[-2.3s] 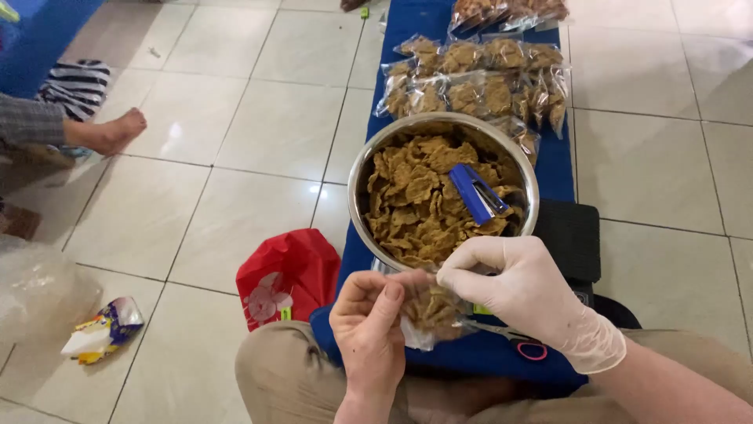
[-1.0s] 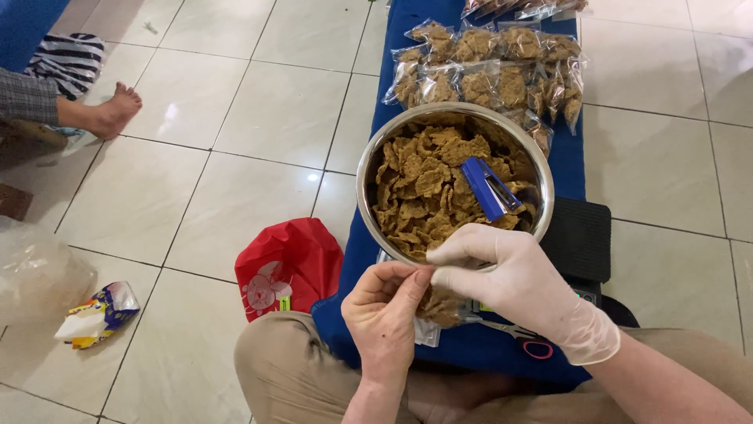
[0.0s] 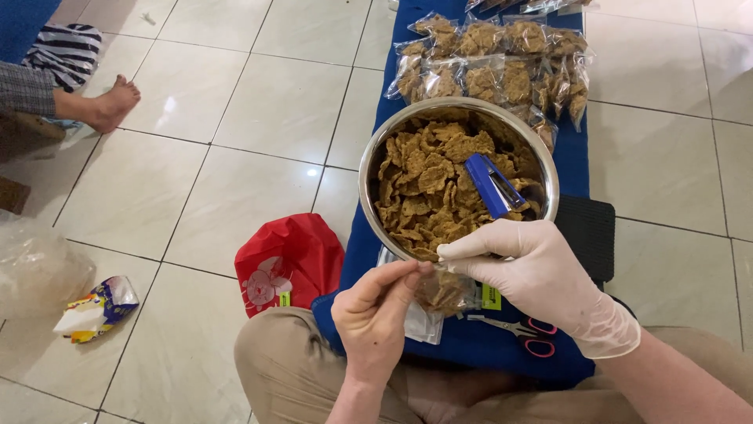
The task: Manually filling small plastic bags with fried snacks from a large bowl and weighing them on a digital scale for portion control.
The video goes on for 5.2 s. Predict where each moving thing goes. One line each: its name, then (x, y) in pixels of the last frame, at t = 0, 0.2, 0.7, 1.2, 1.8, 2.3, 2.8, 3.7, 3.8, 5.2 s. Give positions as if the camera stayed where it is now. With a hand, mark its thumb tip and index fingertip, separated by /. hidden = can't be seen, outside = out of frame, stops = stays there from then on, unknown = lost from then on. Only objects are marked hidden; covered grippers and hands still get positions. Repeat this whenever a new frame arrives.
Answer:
clear bag filled with snacks: (444, 289) (444, 285) (446, 295) (448, 297) (448, 275) (450, 255) (453, 253) (462, 261) stops
left hand: (415, 280)/(416, 267) (413, 278)/(417, 262) (405, 287)/(404, 281) (402, 286)/(407, 280) (420, 268)/(418, 245) (417, 239)/(416, 229) (417, 239)/(417, 228) (423, 251)/(428, 255) (423, 253)/(426, 255) (433, 262)/(436, 242)
right hand: (458, 272)/(444, 257) (460, 269)/(447, 255) (461, 275)/(451, 273) (462, 274)/(453, 274) (468, 252)/(454, 252) (461, 232)/(451, 220) (460, 224)/(458, 213) (477, 237)/(472, 235) (478, 237)/(470, 238) (466, 249)/(456, 242)

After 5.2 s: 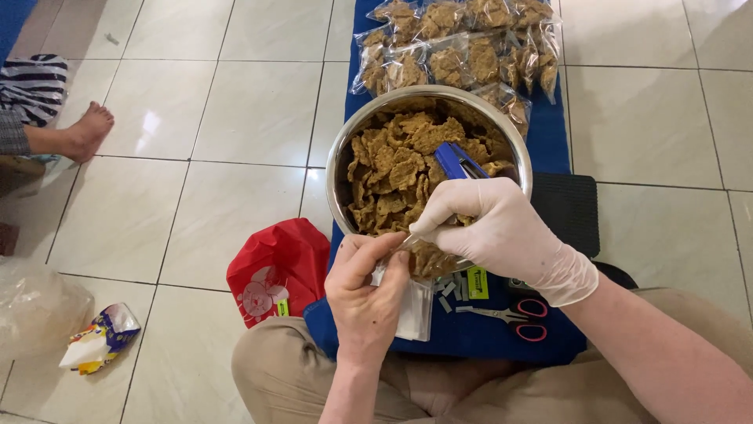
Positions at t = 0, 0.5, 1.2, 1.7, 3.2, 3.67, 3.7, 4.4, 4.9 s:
clear bag filled with snacks: (429, 258) (424, 256) (426, 249) (426, 251) (431, 259) (430, 259) (430, 259) (436, 248) (436, 243)
blue stapler: (460, 165) (460, 165) (458, 171) (458, 133) (428, 181) (425, 181) (426, 182) (439, 176) (445, 170)
left hand: (404, 258)/(405, 236) (397, 248)/(401, 243) (402, 231)/(407, 232) (405, 227)/(416, 228) (412, 232)/(421, 229) (413, 232)/(421, 229) (414, 232)/(421, 229) (405, 234)/(400, 230) (399, 231)/(395, 222)
right hand: (435, 241)/(423, 235) (430, 234)/(412, 221) (454, 180)/(474, 176) (454, 152)/(444, 125) (421, 213)/(423, 177) (419, 214)/(419, 180) (419, 214)/(420, 180) (428, 208)/(433, 173) (434, 204)/(439, 169)

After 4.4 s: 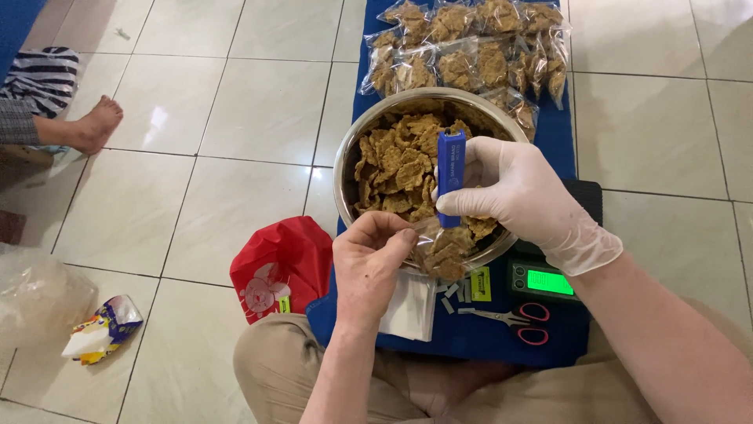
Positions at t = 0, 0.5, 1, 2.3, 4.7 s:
clear bag filled with snacks: (444, 250) (444, 245) (448, 252) (449, 250) (494, 92)
left hand: (414, 235)/(408, 231) (408, 231)/(404, 223) (411, 233)/(413, 225) (411, 233)/(413, 222) (282, 340)/(262, 328)
right hand: (438, 210)/(444, 175) (444, 205)/(450, 171) (435, 217)/(438, 178) (420, 208)/(426, 168) (525, 94)/(518, 96)

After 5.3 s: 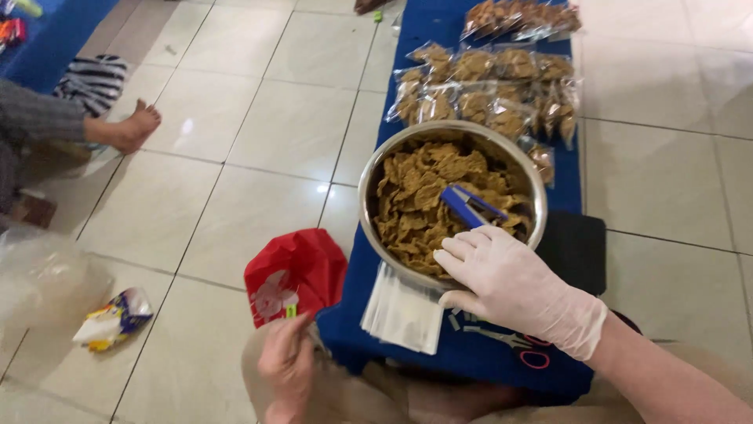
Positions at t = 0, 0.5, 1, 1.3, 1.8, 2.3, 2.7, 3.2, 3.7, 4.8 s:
small clear plastic bag: (404, 309) (405, 311) (400, 304) (382, 322) (405, 334) (400, 356) (369, 326) (373, 334) (385, 333) (420, 289)
left hand: (307, 335)/(307, 319) (392, 308)/(368, 296) (380, 303)/(374, 300) (380, 321)/(376, 319) (391, 348)/(394, 335) (374, 359)/(374, 364) (354, 340)/(368, 343) (359, 361)/(361, 361) (382, 355)/(386, 369) (404, 259)/(409, 278)
right hand: (444, 298)/(443, 257) (433, 295)/(433, 259) (426, 306)/(427, 259) (419, 326)/(412, 278) (426, 342)/(431, 338) (414, 319)/(404, 293) (399, 351)/(394, 330) (396, 373)/(391, 356) (407, 350)/(410, 352) (412, 239)/(403, 238)

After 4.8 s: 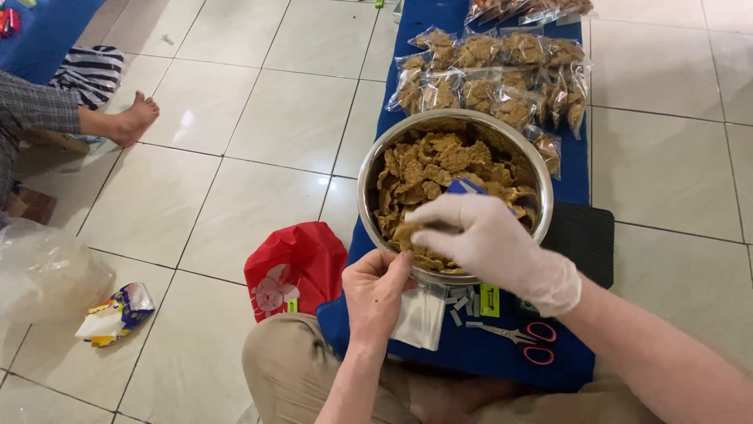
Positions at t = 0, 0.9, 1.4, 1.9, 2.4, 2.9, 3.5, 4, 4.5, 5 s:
small clear plastic bag: (424, 286) (427, 288) (432, 290) (426, 291) (427, 291) (428, 291) (410, 290) (392, 333) (373, 328) (387, 315)
fried snack piece: (407, 233) (420, 253) (423, 253) (415, 259) (412, 257) (411, 261) (405, 275) (385, 316) (366, 317) (386, 307)
left hand: (407, 255)/(413, 275) (416, 271)/(419, 276) (420, 272)/(423, 274) (421, 270)/(429, 269) (417, 276)/(420, 275) (417, 276)/(422, 274) (391, 273)/(394, 265) (398, 326)/(395, 310) (382, 328)/(374, 301) (405, 320)/(394, 287)
right hand: (415, 235)/(406, 235) (431, 253)/(422, 239) (430, 258)/(425, 244) (425, 258)/(414, 254) (424, 261)/(413, 248) (423, 266)/(412, 255) (426, 278)/(411, 269) (414, 266)/(412, 271) (394, 168)/(396, 162) (444, 231)/(449, 240)

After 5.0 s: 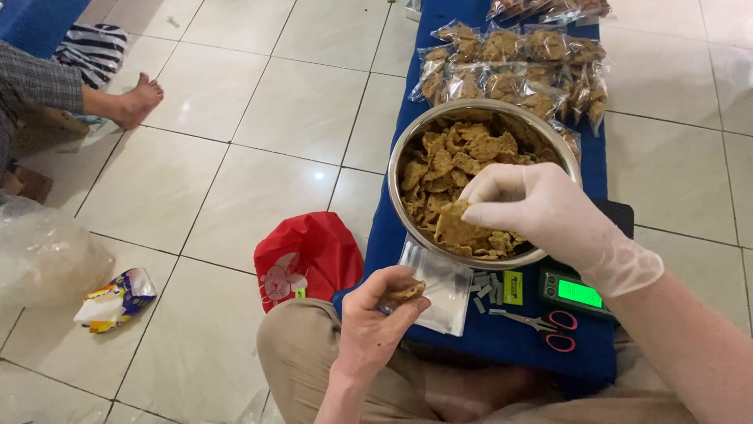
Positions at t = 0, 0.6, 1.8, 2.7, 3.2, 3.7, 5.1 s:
small clear plastic bag: (407, 300) (419, 311) (429, 325) (452, 341) (487, 341) (511, 330) (436, 316)
fried snack piece: (406, 292) (409, 301) (413, 311) (436, 325) (470, 329) (498, 319) (425, 313)
fried snack piece: (459, 225) (432, 275) (429, 298) (455, 326) (493, 323) (519, 317) (441, 314)
left hand: (425, 306)/(414, 273) (428, 312)/(418, 282) (411, 325)/(415, 288) (432, 337)/(437, 318) (474, 353)/(473, 322) (496, 334)/(498, 312) (434, 324)/(430, 298)
right hand: (473, 217)/(477, 225) (450, 274)/(452, 277) (432, 290)/(442, 308) (472, 328)/(475, 324) (508, 325)/(511, 315) (542, 327)/(544, 320) (482, 201)/(485, 197)

